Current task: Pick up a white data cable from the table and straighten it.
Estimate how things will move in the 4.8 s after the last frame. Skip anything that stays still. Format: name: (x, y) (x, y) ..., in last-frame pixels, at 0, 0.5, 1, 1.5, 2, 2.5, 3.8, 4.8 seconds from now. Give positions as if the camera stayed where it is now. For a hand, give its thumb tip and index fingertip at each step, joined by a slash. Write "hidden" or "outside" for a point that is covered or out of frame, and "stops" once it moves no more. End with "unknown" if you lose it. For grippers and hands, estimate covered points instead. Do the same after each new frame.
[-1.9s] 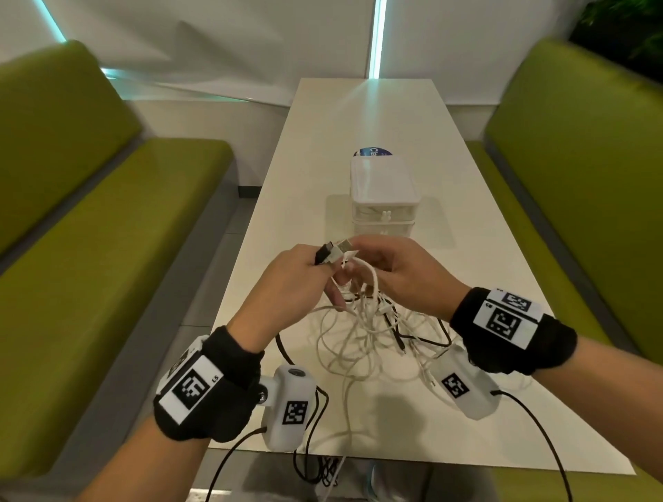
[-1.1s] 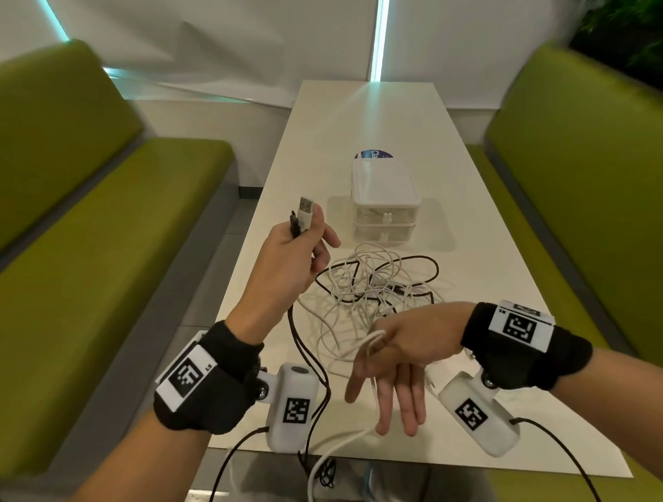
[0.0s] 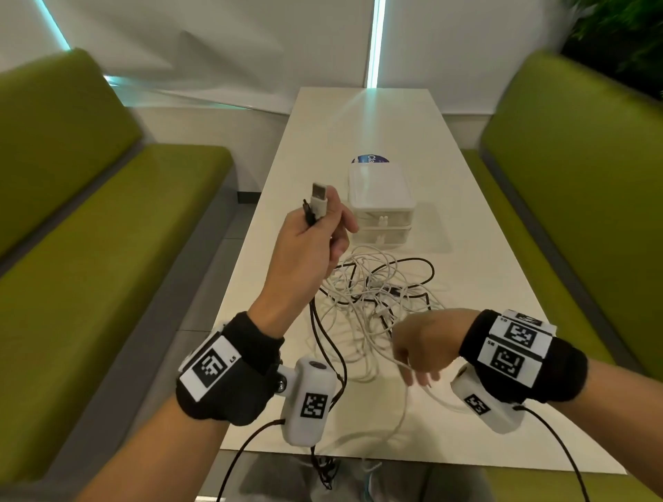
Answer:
bunch of black and white data cables: (313, 264) (315, 273) (336, 282) (338, 285) (321, 258) (326, 266) (322, 272) (331, 286)
tangle of white and black cables: (375, 296) (373, 301) (379, 317) (379, 325) (381, 315) (373, 303) (375, 303) (378, 313)
left hand: (334, 188)/(356, 233) (340, 206)/(360, 253) (367, 229)/(358, 268) (374, 232)/(375, 273) (302, 176)/(328, 237) (351, 204)/(360, 236) (345, 224)/(356, 247) (375, 250)/(359, 283)
right hand: (418, 367)/(415, 385) (388, 307)/(387, 303) (369, 240)/(361, 251) (365, 260)/(374, 246) (354, 264)/(364, 289) (363, 237)/(362, 259) (370, 230)/(358, 235) (370, 275)/(360, 268)

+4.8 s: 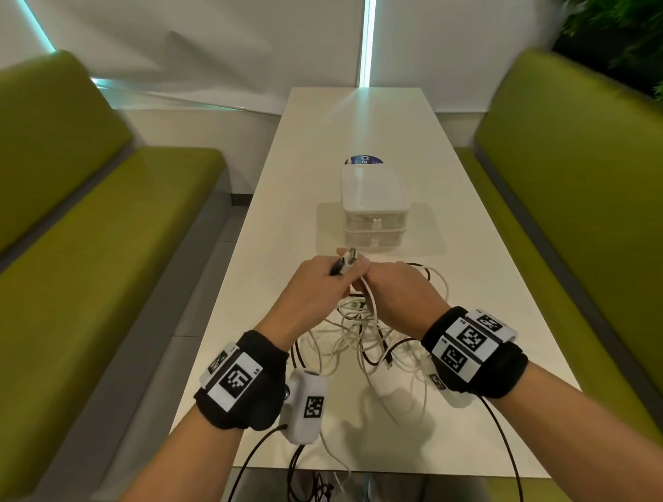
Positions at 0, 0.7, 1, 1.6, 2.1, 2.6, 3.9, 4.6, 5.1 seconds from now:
bunch of black and white data cables: (323, 294) (310, 295) (329, 301) (264, 247) (319, 293) (327, 291) (296, 278) (307, 268) (292, 260)
left hand: (368, 256)/(352, 291) (357, 261)/(350, 290) (383, 289)/(355, 311) (254, 170)/(259, 198) (366, 253)/(354, 287) (368, 251)/(350, 276) (336, 221)/(328, 247) (349, 207)/(346, 220) (338, 198)/(336, 218)
right hand: (363, 281)/(353, 274) (362, 283)/(363, 278) (360, 289)/(353, 283) (372, 249)/(385, 270) (366, 256)/(368, 271) (377, 267)/(363, 277) (371, 257)/(373, 260) (363, 283)/(361, 268) (368, 264)/(365, 267)

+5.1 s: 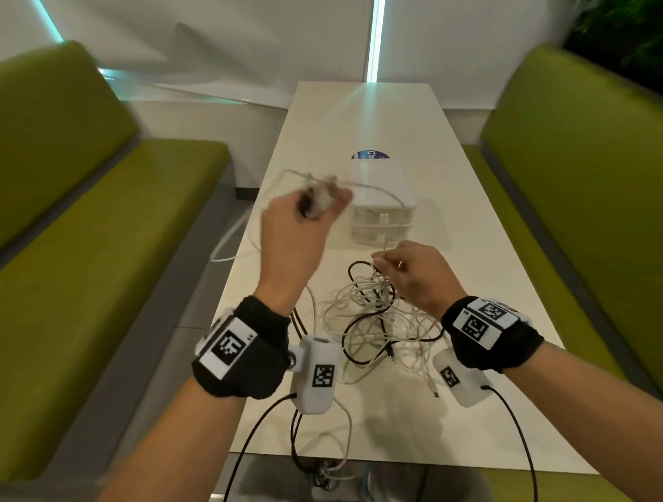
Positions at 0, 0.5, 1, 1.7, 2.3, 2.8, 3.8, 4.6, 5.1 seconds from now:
bunch of black and white data cables: (302, 250) (345, 285) (308, 247) (313, 283) (298, 314) (261, 297) (314, 282) (330, 306) (361, 291)
tangle of white and black cables: (379, 319) (386, 330) (385, 327) (385, 327) (385, 327) (385, 327) (385, 327) (385, 327) (405, 329)
left hand: (350, 190)/(347, 209) (387, 255)/(373, 268) (365, 197)/(345, 217) (371, 245)/(366, 257) (364, 243)/(369, 267) (301, 182)/(331, 244) (354, 187)/(377, 251) (371, 224)/(391, 289) (401, 233)/(406, 273)
right hand: (376, 257)/(372, 261) (373, 277)/(369, 281) (368, 278)/(369, 246) (359, 271)/(360, 277) (363, 315)/(362, 328) (390, 439)/(388, 401) (404, 330)/(386, 333) (423, 362)/(420, 367) (400, 240)/(376, 222)

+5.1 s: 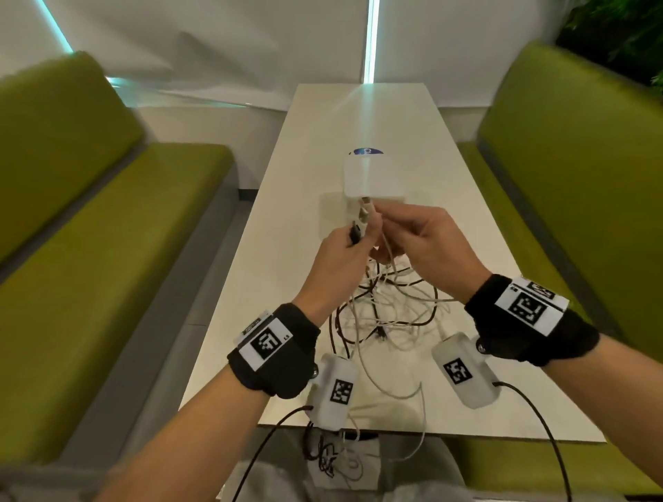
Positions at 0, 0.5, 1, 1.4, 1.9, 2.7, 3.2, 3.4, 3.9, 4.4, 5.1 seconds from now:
bunch of black and white data cables: (347, 267) (320, 262) (288, 253) (327, 278) (304, 239) (325, 279) (342, 287) (344, 293) (301, 226) (327, 270) (321, 264)
tangle of white and black cables: (385, 298) (378, 298) (370, 295) (374, 305) (378, 302) (376, 305) (385, 303) (386, 305) (380, 299) (380, 296) (381, 302)
left hand: (381, 213)/(389, 251) (332, 192)/(361, 221) (303, 170)/(310, 215) (377, 245)/(359, 271) (303, 159)/(319, 197) (356, 240)/(350, 264) (377, 261)/(384, 265) (381, 259)/(387, 269) (298, 151)/(307, 192) (350, 240)/(353, 255) (351, 209)/(358, 219)
right hand: (381, 219)/(360, 204) (370, 227)/(358, 216) (380, 266)/(383, 274) (380, 247)/(392, 277) (380, 243)/(397, 279) (360, 249)/(367, 270) (352, 263)/(366, 284) (368, 268)/(367, 281) (372, 238)/(370, 250) (384, 244)/(370, 250) (380, 257)/(380, 266)

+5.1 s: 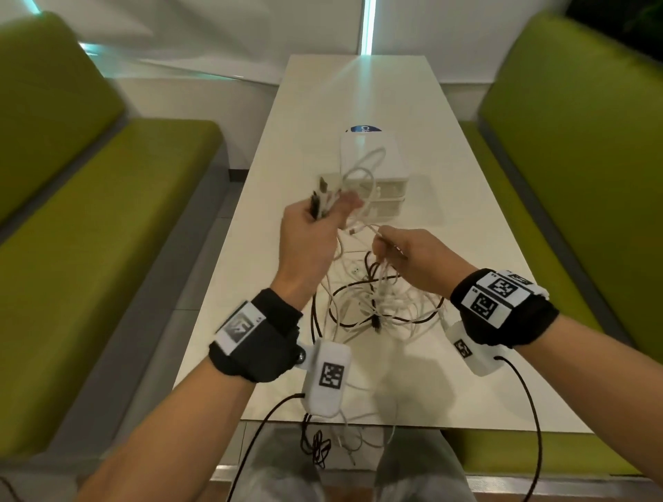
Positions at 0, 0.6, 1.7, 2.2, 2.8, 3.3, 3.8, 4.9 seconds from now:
bunch of black and white data cables: (319, 254) (286, 244) (282, 246) (281, 246) (278, 246) (286, 249) (291, 258) (253, 261)
tangle of white and black cables: (383, 294) (383, 292) (382, 286) (382, 286) (382, 286) (382, 286) (382, 286) (385, 274)
left hand: (353, 192)/(360, 204) (320, 154)/(338, 173) (313, 169)/(323, 185) (308, 161)/(324, 198) (288, 146)/(326, 194) (304, 155)/(317, 219) (312, 169)/(323, 229) (270, 184)/(296, 237)
right hand: (381, 245)/(381, 254) (372, 295)/(373, 300) (391, 357)/(407, 374) (373, 319)/(369, 321) (370, 336)/(375, 358) (372, 228)/(342, 272) (366, 316)/(339, 319) (322, 264)/(325, 261)

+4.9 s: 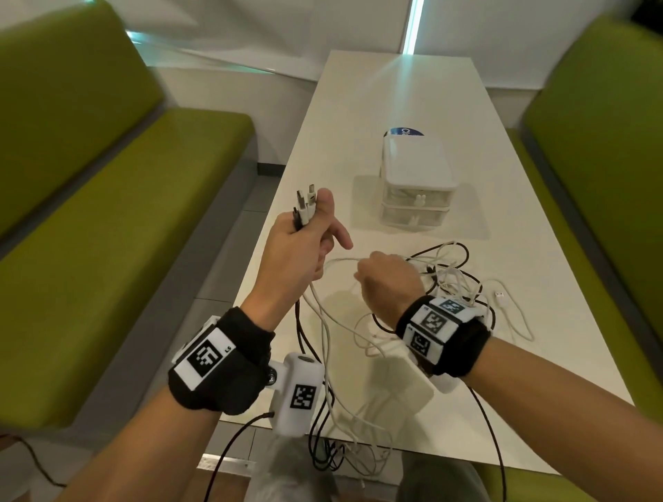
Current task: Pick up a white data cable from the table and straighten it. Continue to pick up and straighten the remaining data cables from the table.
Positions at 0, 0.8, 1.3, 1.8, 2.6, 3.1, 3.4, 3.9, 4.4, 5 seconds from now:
bunch of black and white data cables: (302, 269) (329, 272) (336, 278) (361, 285) (371, 277) (375, 278) (377, 276) (377, 273) (385, 260) (324, 249)
tangle of white and black cables: (435, 292) (441, 311) (441, 307) stops
left hand: (327, 189)/(348, 247) (355, 195)/(356, 230) (365, 198)/(366, 258) (384, 212)/(403, 256) (380, 208)/(400, 234) (343, 169)/(379, 203) (340, 178)/(371, 184) (333, 183)/(365, 175) (377, 206)/(386, 205) (308, 148)/(322, 208)
right hand: (361, 273)/(364, 270) (418, 279)/(426, 299) (426, 307)/(432, 316) (449, 325)/(482, 319) (363, 288)/(374, 313) (366, 278)/(386, 313) (365, 274)/(360, 295) (361, 270)/(359, 285) (368, 248)/(372, 279) (409, 295)/(412, 308)

